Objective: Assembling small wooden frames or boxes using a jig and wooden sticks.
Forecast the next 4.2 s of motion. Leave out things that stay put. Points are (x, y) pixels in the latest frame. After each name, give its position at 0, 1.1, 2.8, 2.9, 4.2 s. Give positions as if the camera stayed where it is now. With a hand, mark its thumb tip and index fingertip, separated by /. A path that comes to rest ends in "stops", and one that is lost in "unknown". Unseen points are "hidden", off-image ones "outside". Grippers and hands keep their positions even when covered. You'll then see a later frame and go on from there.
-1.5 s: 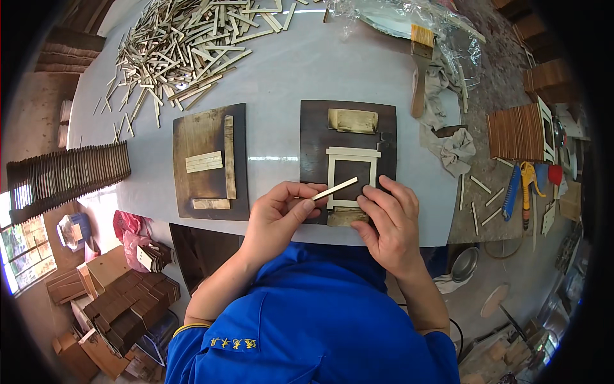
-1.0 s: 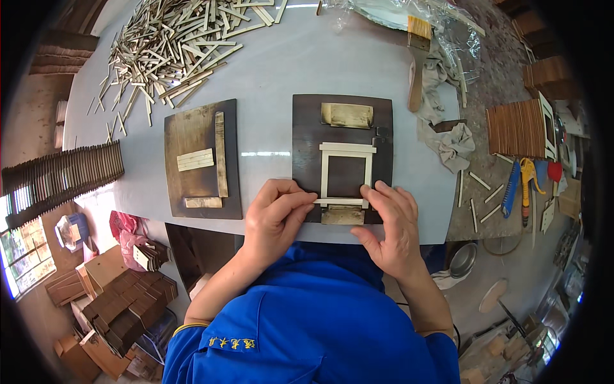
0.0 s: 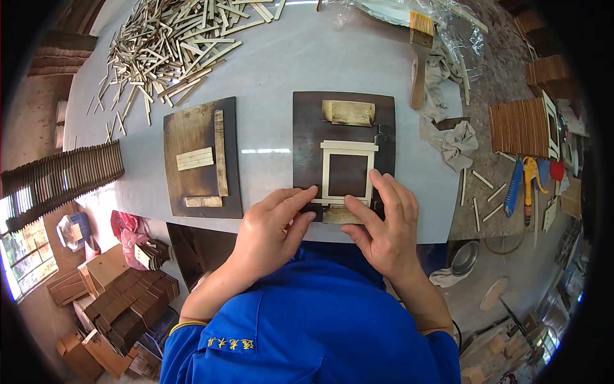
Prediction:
rectangular wooden frame: (347, 174) (347, 174) (341, 166) (341, 165) (308, 149)
thin wooden stick: (337, 201) (347, 197) (342, 192) (342, 192) (303, 176)
left hand: (307, 217)/(313, 195) (328, 222)/(335, 189) (312, 158)/(303, 170) (310, 158)/(301, 169) (288, 150)/(279, 167)
right hand: (341, 226)/(351, 197) (349, 226)/(363, 192) (406, 161)/(392, 119) (407, 160)/(393, 119) (540, 131)/(543, 123)

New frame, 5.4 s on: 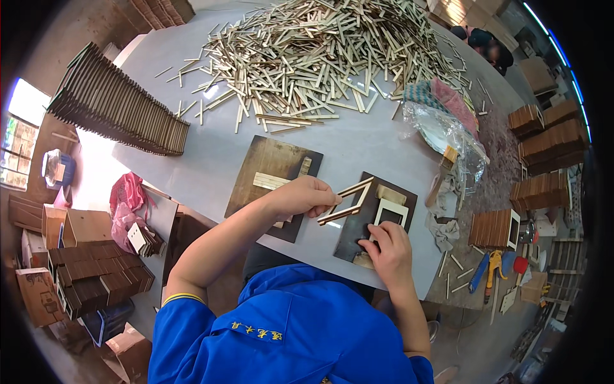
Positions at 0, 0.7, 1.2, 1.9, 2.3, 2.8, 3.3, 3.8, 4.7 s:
rectangular wooden frame: (345, 201) (157, 110) (73, 70) (66, 76) (66, 76) (66, 76) hidden hidden hidden
thin wooden stick: (339, 214) (152, 153) (73, 91) hidden hidden hidden hidden hidden hidden
rectangular wooden frame: (389, 220) (379, 223) (380, 218) (380, 221) stops
thin wooden stick: (272, 178) (272, 178) (272, 178) (272, 178) (272, 178) (272, 178) (278, 176) (268, 157) (377, 221)
left hand: (338, 201)/(325, 210) (124, 106)/(111, 126) (61, 74)/(56, 91) (63, 55)/(61, 55) (238, 163)/(240, 153) (256, 177)/(258, 172) (256, 185)/(256, 180) (251, 174)/(253, 163) (353, 229)/(360, 222)

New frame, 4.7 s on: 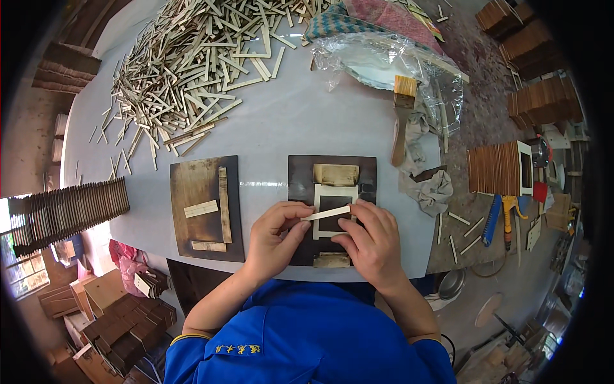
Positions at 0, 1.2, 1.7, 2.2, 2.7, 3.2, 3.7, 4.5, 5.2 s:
rectangular wooden frame: (335, 211) (335, 214) (335, 214) (335, 214) (335, 214) (335, 226) stops
thin wooden stick: (326, 213) (336, 189) (335, 190) (337, 190) (338, 190) (337, 203) stops
thin wooden stick: (202, 212) (202, 212) (202, 212) (202, 212) (202, 212) (202, 212) (202, 212) (205, 213) (252, 239)
left hand: (305, 225)/(310, 215) (304, 197)/(310, 187) (298, 215)/(306, 196) (327, 222)/(325, 191) (330, 226)/(326, 190) (309, 248)/(315, 229) (196, 226)/(187, 216) (197, 214)/(199, 209) (254, 254)/(256, 242)
right hand: (337, 235)/(343, 222) (338, 237)/(339, 193) (338, 238)/(344, 193) (339, 237)/(347, 192) (337, 240)/(347, 195) (338, 257)/(345, 239) (273, 263)/(271, 246) (233, 257)/(221, 227) (255, 253)/(255, 208)

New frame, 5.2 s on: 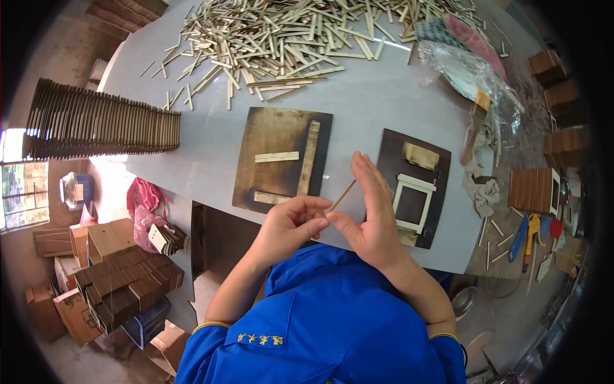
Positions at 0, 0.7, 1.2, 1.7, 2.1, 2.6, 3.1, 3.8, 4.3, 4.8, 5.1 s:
thin wooden stick: (342, 196) (403, 224) (403, 225) (402, 224) (404, 225) (407, 225) (406, 225) (402, 224) (403, 223) (408, 225) (402, 216)
left hand: (324, 218)/(327, 205) (371, 224)/(377, 219) (373, 224)/(380, 217) (371, 230)/(380, 217) (371, 247)/(381, 221) (378, 244)/(389, 220) (377, 240)/(390, 215) (399, 188)/(409, 164) (379, 190)/(370, 188) (386, 185)/(378, 194) (378, 178)/(372, 187)
right hand: (328, 216)/(348, 166) (411, 229)/(424, 206) (393, 244)/(400, 225) (390, 243)/(398, 223) (396, 242)/(403, 224) (397, 246)/(407, 224) (397, 241)/(409, 219) (417, 199)/(416, 183) (412, 203)/(418, 195) (443, 201)/(452, 178) (477, 198)/(486, 184)

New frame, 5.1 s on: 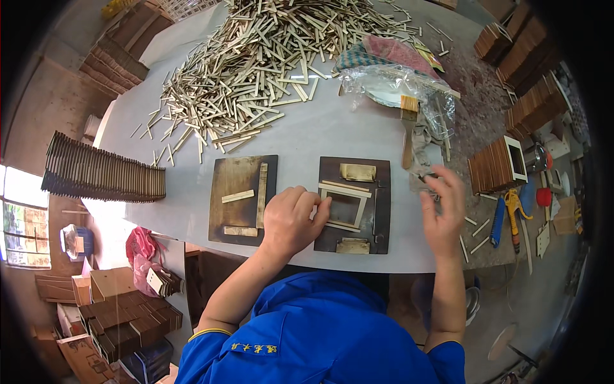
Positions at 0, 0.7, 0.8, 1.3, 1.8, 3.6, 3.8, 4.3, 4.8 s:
rectangular wooden frame: (343, 205) (275, 185) (267, 188) (221, 179) (56, 136) hidden hidden hidden hidden
thin wooden stick: (345, 189) (276, 166) (269, 171) (224, 152) hidden hidden hidden hidden hidden
thin wooden stick: (342, 227) (281, 204) (273, 203) (231, 198) (62, 154) hidden hidden hidden hidden
rectangular wooden frame: (516, 159) (518, 152) (516, 148) (513, 146) (360, 193) (356, 211) (354, 213) stops
thin wooden stick: (237, 195) (237, 195) (237, 195) (237, 195) (237, 195) (245, 195) (243, 197) (234, 190) (223, 187)
left hand: (322, 199)/(315, 208) (267, 181)/(259, 198) (263, 187)/(254, 204) (218, 172)/(211, 190) (48, 138)/(49, 148) (229, 199)/(230, 193) (225, 204)/(226, 198) (219, 206)/(220, 201) (211, 199)/(212, 193)
right hand: (425, 194)/(429, 178) (514, 172)/(516, 162) (515, 170)/(516, 160) (501, 170)/(502, 158) (358, 221)/(353, 212) (353, 235)/(354, 218) (363, 228)/(365, 214) (351, 231)/(356, 216) (346, 231)/(355, 216)

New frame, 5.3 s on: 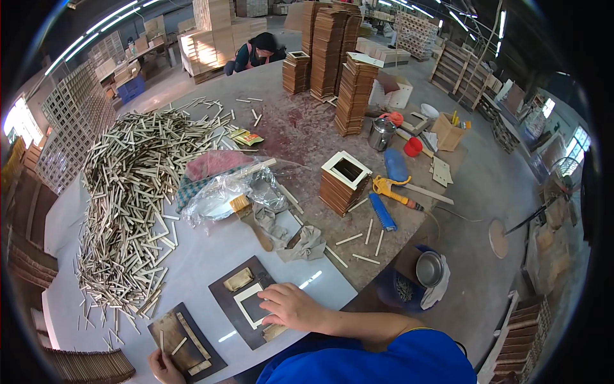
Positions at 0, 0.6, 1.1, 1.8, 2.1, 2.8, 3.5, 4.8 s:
thin wooden stick: (162, 343) (222, 321) (243, 309) (233, 304) (231, 300) (235, 298) (237, 298) (261, 298)
left hand: (161, 351)/(158, 346) (215, 334)/(213, 327) (239, 323)/(239, 315) (231, 315)/(231, 308) (228, 313)/(228, 307) (229, 311)/(228, 307) (229, 310)/(229, 306) (244, 313)/(243, 307)

